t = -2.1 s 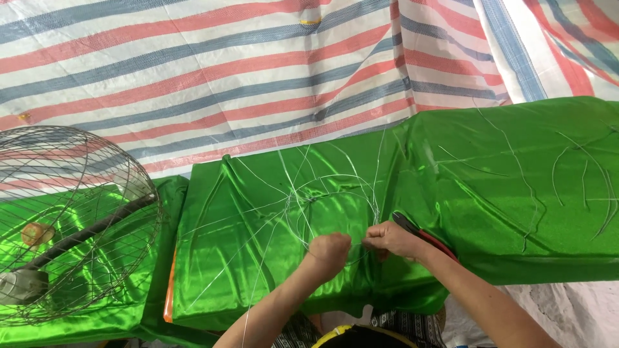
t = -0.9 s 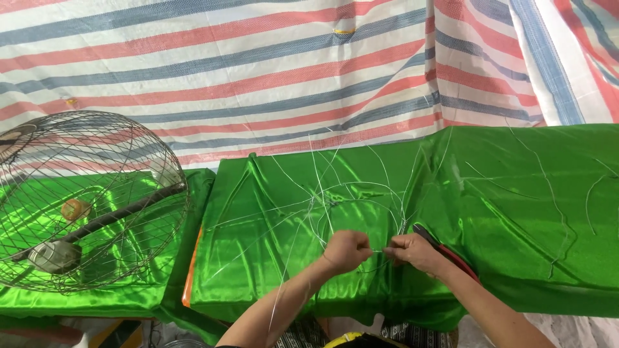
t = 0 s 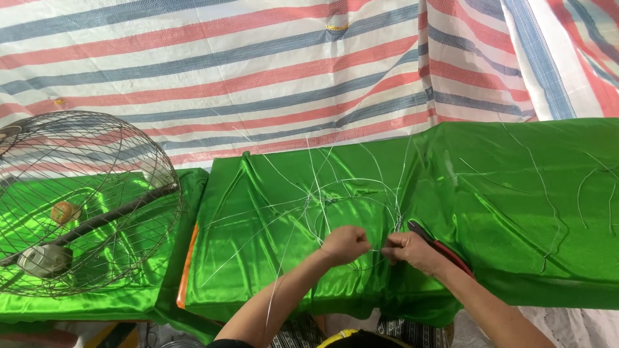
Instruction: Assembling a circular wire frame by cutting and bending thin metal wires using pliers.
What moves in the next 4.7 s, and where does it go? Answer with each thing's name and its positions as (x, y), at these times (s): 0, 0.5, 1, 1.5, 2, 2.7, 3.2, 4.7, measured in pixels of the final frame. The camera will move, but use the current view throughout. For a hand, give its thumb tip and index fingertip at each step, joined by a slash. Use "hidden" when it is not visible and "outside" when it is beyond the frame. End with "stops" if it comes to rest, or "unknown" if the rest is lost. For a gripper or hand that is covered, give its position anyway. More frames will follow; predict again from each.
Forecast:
circular wire frame with spokes: (352, 219) (359, 218) (361, 216) (362, 217) (359, 210) stops
red-handled pliers: (435, 245) (435, 245) (435, 245) (435, 245) (435, 245) (435, 245) (438, 248) (398, 293)
left hand: (367, 248)/(365, 251) (365, 248)/(358, 254) (359, 256)/(367, 252) (358, 257)/(366, 255) (347, 259)/(352, 254) (340, 242)/(334, 229) (329, 251)/(321, 250) (354, 246)/(353, 247)
right hand: (379, 252)/(385, 258) (381, 248)/(387, 256) (378, 247)/(391, 256) (377, 246)/(389, 256) (379, 246)/(384, 255) (380, 249)/(374, 251) (440, 256)/(446, 259) (399, 299)/(399, 298)

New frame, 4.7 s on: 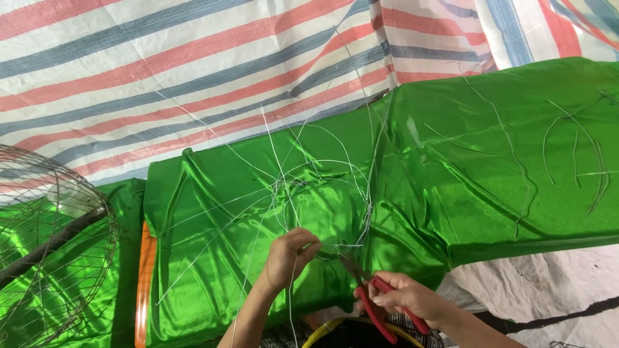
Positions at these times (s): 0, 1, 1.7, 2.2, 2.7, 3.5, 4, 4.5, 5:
circular wire frame with spokes: (323, 204) (320, 205) (315, 201) (313, 205) (311, 208) stops
red-handled pliers: (372, 290) (368, 275) (369, 274) (384, 274) (374, 261) (369, 262) (366, 264) (372, 271) (369, 270)
left hand: (321, 247)/(320, 247) (323, 244)/(318, 254) (327, 240)/(324, 253) (326, 246)/(329, 249) (329, 256)/(330, 256) (330, 255)/(332, 255) (330, 258)/(331, 258) (331, 257)/(331, 258) (326, 256)/(327, 265)
right hand: (373, 298)/(374, 295) (360, 287)/(373, 286) (360, 285)/(374, 285) (375, 281)/(378, 280) (367, 271)/(373, 267) (364, 270)/(369, 268) (362, 275)/(366, 272) (365, 282)/(368, 280) (353, 268)/(362, 276)

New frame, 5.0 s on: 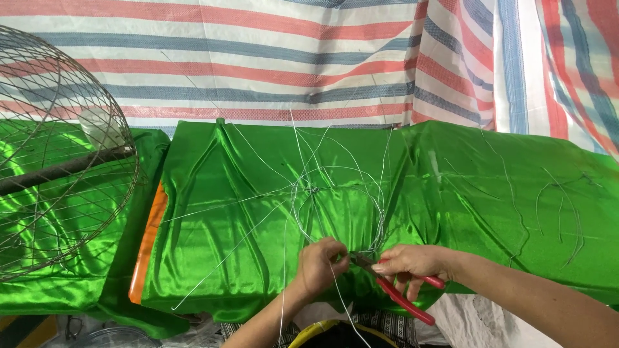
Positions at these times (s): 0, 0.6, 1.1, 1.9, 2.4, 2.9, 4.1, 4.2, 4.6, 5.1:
red-handled pliers: (389, 274) (386, 278) (380, 294) (363, 290) (357, 292) (351, 291) (361, 294) (360, 293) (353, 289) (355, 293)
left hand: (344, 255)/(343, 263) (342, 252)/(341, 264) (327, 239)/(329, 246) (317, 242)/(318, 250) (316, 245)/(317, 253) (316, 249)/(315, 257) (328, 249)/(328, 259) (325, 244)/(326, 255) (307, 276)/(291, 273) (331, 275)/(338, 248)
right hand: (376, 268)/(379, 278) (378, 277)/(382, 288) (381, 304)/(369, 296) (368, 292)/(361, 297) (364, 291)/(352, 295) (355, 288)/(353, 295) (366, 298)/(344, 295) (363, 291)/(341, 294) (354, 293)/(337, 290) (353, 298)/(338, 293)

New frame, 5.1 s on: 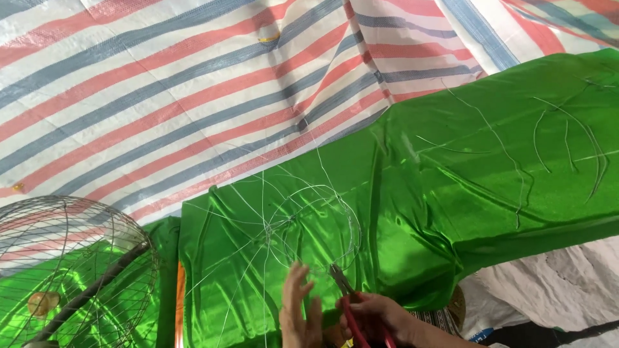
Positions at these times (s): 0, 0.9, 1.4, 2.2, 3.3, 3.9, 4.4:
circular wire frame with spokes: (313, 231) (314, 233) (310, 233) (305, 234) (309, 234) (302, 235) (301, 235)
red-handled pliers: (354, 302) (358, 309) (374, 300) (370, 298) (354, 310) (350, 313) (368, 295)
left hand: (311, 295)/(303, 270) (315, 270)/(319, 270) (327, 284)/(321, 279) (305, 288)/(314, 266) (315, 285)/(321, 284) (314, 283)/(320, 280) (312, 285)/(317, 276)
right hand: (351, 308)/(340, 306) (360, 308)/(339, 317) (378, 309)/(363, 311) (366, 309)/(364, 301) (350, 315)/(349, 318) (348, 317)/(343, 319) (368, 309)/(366, 306)

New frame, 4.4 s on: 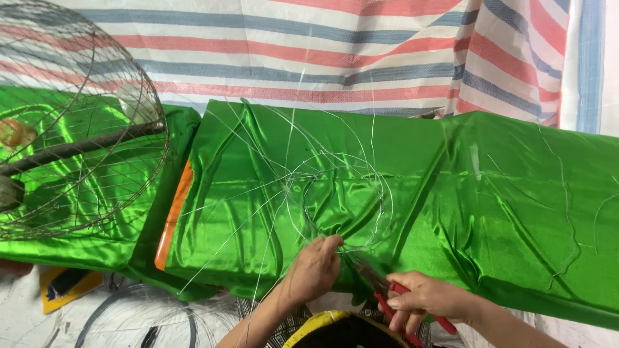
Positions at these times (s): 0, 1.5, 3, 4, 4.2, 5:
red-handled pliers: (389, 291) (377, 268) (379, 268) (374, 280) (371, 283) (377, 287)
left hand: (331, 254)/(340, 248) (324, 260)/(337, 254) (329, 262)/(337, 258) (323, 266)/(337, 258) (324, 264)/(338, 253) (326, 261)/(337, 247)
right hand: (388, 305)/(379, 298) (376, 280)/(375, 281) (385, 276)/(381, 278) (370, 288)/(371, 293) (364, 288)/(367, 294) (372, 294)/(369, 296)

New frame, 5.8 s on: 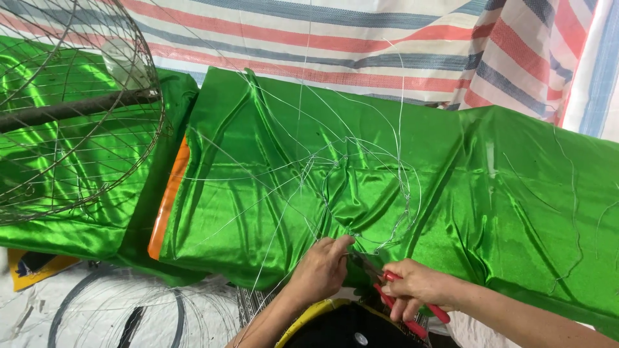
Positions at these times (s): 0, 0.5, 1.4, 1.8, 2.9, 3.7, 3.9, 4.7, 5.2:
red-handled pliers: (388, 283) (388, 281) (373, 286) (371, 288) (393, 295) (380, 288) (375, 287) (369, 288) (368, 288)
left hand: (338, 259)/(350, 247) (339, 260)/(350, 246) (339, 256)/(349, 251) (340, 255)/(346, 252) (344, 246)/(353, 241) (339, 253)/(349, 246) (339, 245)/(353, 247) stops
right hand: (383, 292)/(380, 293) (385, 289)/(381, 291) (369, 286)/(365, 289) (367, 288)/(362, 291) (388, 306)/(388, 309) (379, 295)/(369, 292) (373, 292)/(366, 291) (368, 292)/(358, 289) (370, 292)/(355, 289)

